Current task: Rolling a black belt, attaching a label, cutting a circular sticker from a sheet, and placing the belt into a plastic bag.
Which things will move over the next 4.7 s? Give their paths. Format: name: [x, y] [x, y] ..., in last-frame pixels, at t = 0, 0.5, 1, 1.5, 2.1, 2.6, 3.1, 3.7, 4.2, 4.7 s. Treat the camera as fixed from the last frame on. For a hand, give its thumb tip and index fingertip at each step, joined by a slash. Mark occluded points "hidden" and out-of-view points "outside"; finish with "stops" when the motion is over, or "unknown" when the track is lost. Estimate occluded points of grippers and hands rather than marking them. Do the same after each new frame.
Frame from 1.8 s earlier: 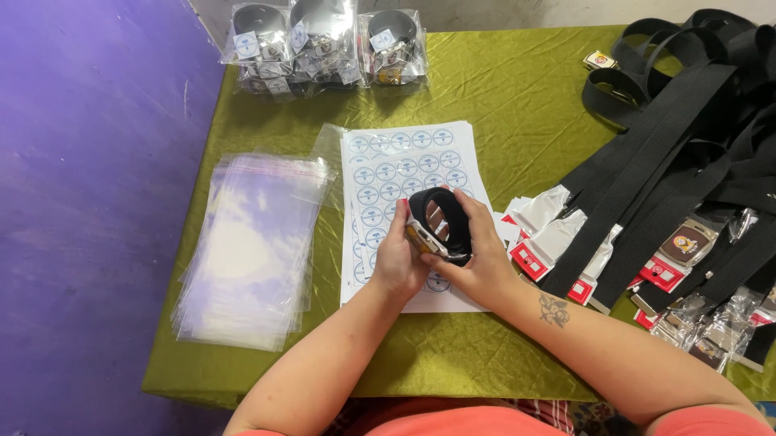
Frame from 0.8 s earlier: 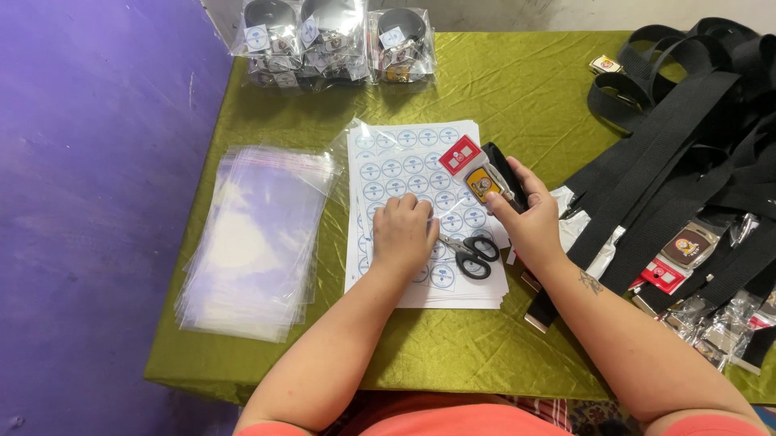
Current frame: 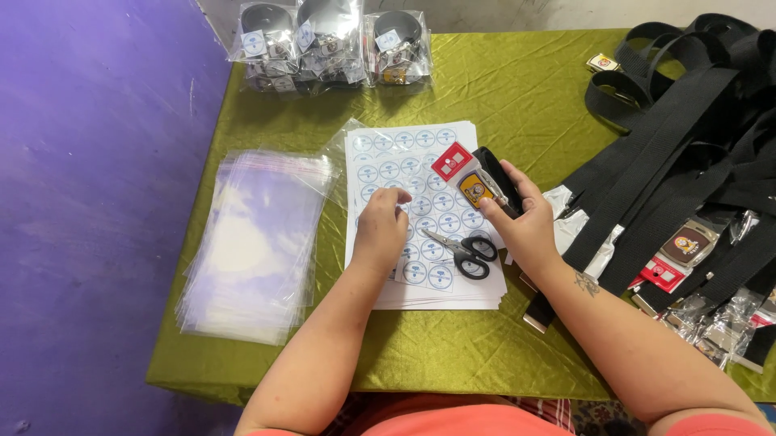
rolled black belt with buckle and red tag: [486, 183] [485, 181] [447, 205] [445, 211] [448, 213] [454, 215] [456, 204] [450, 206] [450, 209] [444, 206]
clear plastic bag: [370, 167] [370, 174] [370, 180] [367, 177] [371, 171] [382, 146] [390, 148] [408, 157] [407, 154] [419, 153]
left hand: [395, 211]/[404, 199] [423, 223]/[416, 201] [432, 225]/[417, 198] [413, 218]/[414, 188] [418, 212]/[426, 181] [440, 224]/[461, 195] [379, 181]/[395, 176] [439, 213]/[412, 180] [449, 220]/[400, 172] [453, 217]/[424, 183]
right hand: [482, 200]/[503, 162] [478, 200]/[508, 153] [442, 224]/[456, 180] [444, 230]/[450, 184] [441, 235]/[453, 186] [443, 233]/[449, 191] [451, 227]/[463, 181] [442, 232]/[466, 196] [445, 234]/[459, 196] [444, 232]/[456, 201]

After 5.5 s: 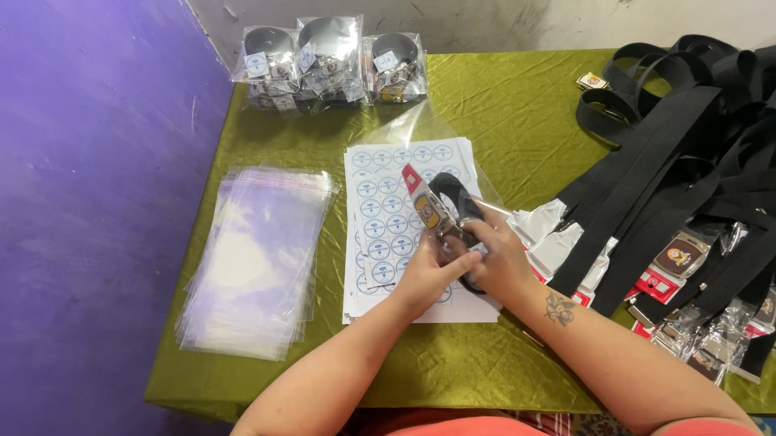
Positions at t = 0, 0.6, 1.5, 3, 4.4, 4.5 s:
rolled black belt with buckle and red tag: [446, 208] [439, 215] [442, 206] [434, 196] [419, 191] [420, 191]
clear plastic bag: [430, 174] [424, 181] [430, 177] [435, 187] [430, 209] [431, 209]
left hand: [476, 255]/[451, 220] [422, 213]/[422, 198] [439, 220]/[431, 196] [437, 226]/[429, 195] [390, 204]/[420, 190] [388, 204]/[423, 189]
right hand: [449, 240]/[461, 226] [439, 256]/[445, 224] [451, 248]/[444, 228] [452, 242]/[467, 212] [446, 251]/[442, 227] [445, 251]/[438, 228]

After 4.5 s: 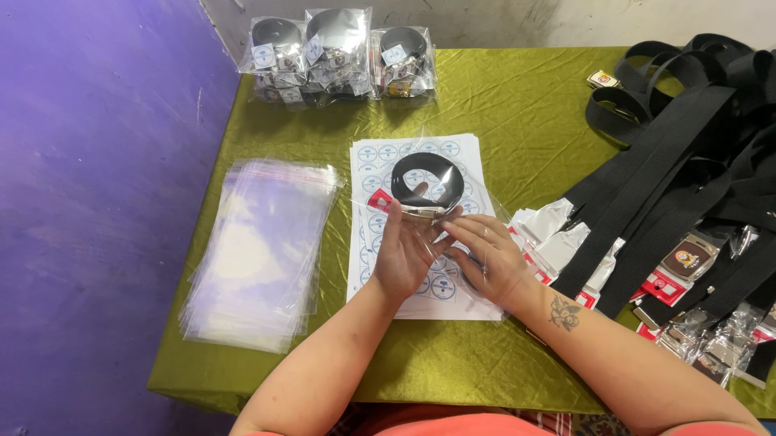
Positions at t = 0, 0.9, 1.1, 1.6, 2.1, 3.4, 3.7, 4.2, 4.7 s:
rolled black belt with buckle and red tag: [426, 188] [395, 171] [440, 151] [398, 165] [411, 172] stops
clear plastic bag: [436, 206] [442, 154] [474, 119] [433, 137] [454, 151] stops
black-handled scissors: [469, 270] [469, 270] [469, 270] [469, 270] [469, 270] [461, 239] stops
left hand: [394, 200]/[429, 185] [359, 188]/[389, 174] [377, 192]/[394, 182] [346, 191]/[351, 179] [345, 184]/[342, 173] [419, 294]/[417, 268] [420, 294]/[417, 271] [419, 292]/[418, 271] [419, 278]/[416, 256]
right hand: [451, 249]/[444, 225] [516, 110]/[483, 113] [493, 35]/[474, 52] [459, 52]/[444, 73] [522, 151]/[525, 141] [475, 253]/[471, 246] [463, 244]/[456, 243] stops

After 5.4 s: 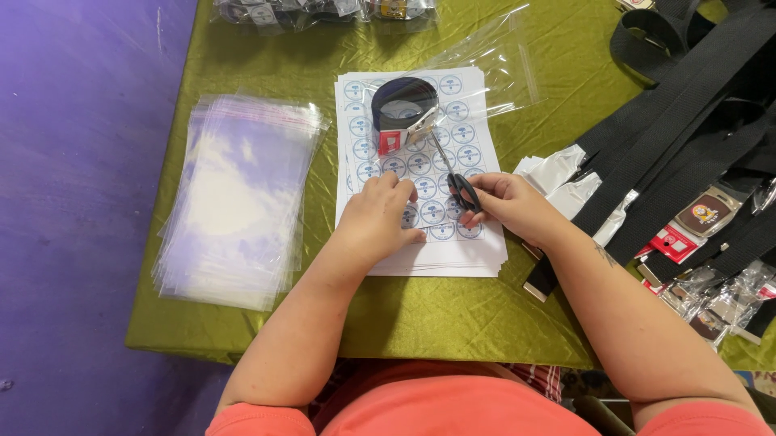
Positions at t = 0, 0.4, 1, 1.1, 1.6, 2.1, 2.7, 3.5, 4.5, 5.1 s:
black-handled scissors: [456, 183] [456, 183] [465, 171] [474, 165] [486, 169] [505, 163] [492, 172] [451, 217] stops
paper sticker with round blue logo: hidden hidden hidden [448, 192] [421, 172] [443, 167] [412, 167] [411, 164] [429, 178] [430, 178]
paper sticker with round blue logo: hidden hidden hidden [464, 194] [451, 169] [471, 169] [449, 160] [448, 153] [464, 168] [465, 168]
left hand: [419, 233]/[409, 199] [435, 262]/[420, 246] [429, 207]/[439, 213] [430, 183]/[438, 186] [426, 179]/[442, 169] [417, 175]/[388, 120] [419, 169]/[413, 173] [421, 169]/[418, 161] [432, 184]/[429, 180] [435, 185]/[430, 182]
right hand: [462, 190]/[454, 194] [462, 190]/[454, 193] [465, 186]/[457, 181] [469, 183]/[466, 171] [467, 177]/[468, 183] [477, 175]/[492, 164] [464, 188]/[478, 176] [444, 244]/[431, 230] [443, 240]/[431, 221] [446, 238]/[432, 221]

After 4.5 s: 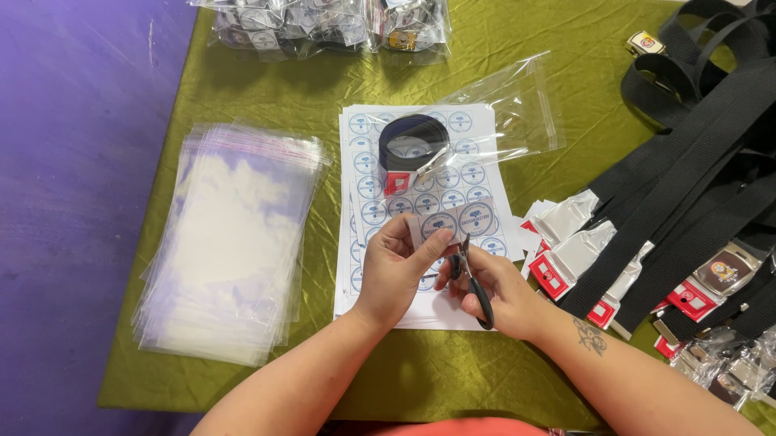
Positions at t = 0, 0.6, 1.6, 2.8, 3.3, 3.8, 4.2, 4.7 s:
right hand: [458, 307]/[440, 275] [460, 304]/[441, 275] [455, 302]/[441, 276] [447, 292]/[447, 281] stops

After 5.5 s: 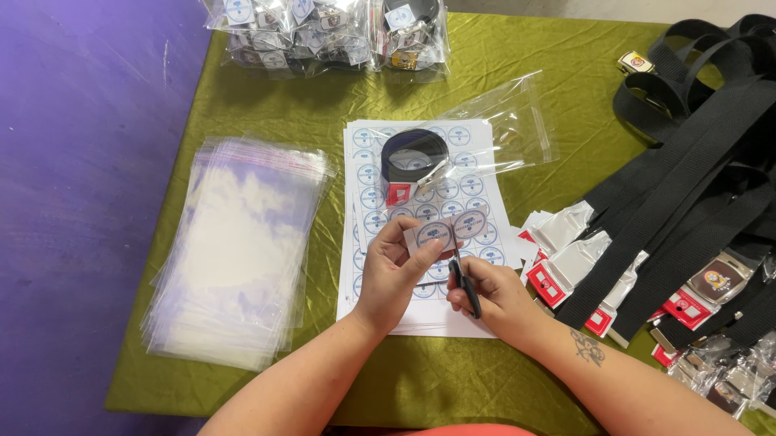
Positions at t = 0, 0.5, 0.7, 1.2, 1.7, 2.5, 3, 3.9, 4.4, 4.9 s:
black-handled scissors: [460, 269] [456, 270] [455, 271] [457, 273] [457, 274] [457, 273] [457, 274] [471, 263] [465, 282] [468, 285]
paper sticker with round blue logo: [432, 236] [425, 242] [425, 243] [428, 245] [430, 247] [431, 246] [431, 244] [412, 224] [422, 230] [435, 253]
paper sticker with round blue logo: [469, 224] [463, 228] [463, 228] [465, 231] [467, 233] [468, 235] [465, 234] [443, 210] [454, 218] [481, 239]
left hand: [442, 243]/[433, 235] [429, 237]/[421, 237] [429, 236]/[420, 237] [430, 238]/[423, 238] [431, 241]/[425, 238] [432, 240]/[424, 238] [436, 237]/[425, 232] [417, 220]/[405, 209] [426, 228]/[418, 216] [445, 254]/[453, 235]
right hand: [445, 292]/[452, 292] [444, 296]/[450, 295] [443, 297]/[450, 296] [442, 297]/[449, 294] [444, 297]/[449, 294] [444, 293]/[449, 295] [444, 292]/[448, 295] [492, 282]/[500, 267] [480, 296]/[486, 287] [493, 239]/[489, 233]

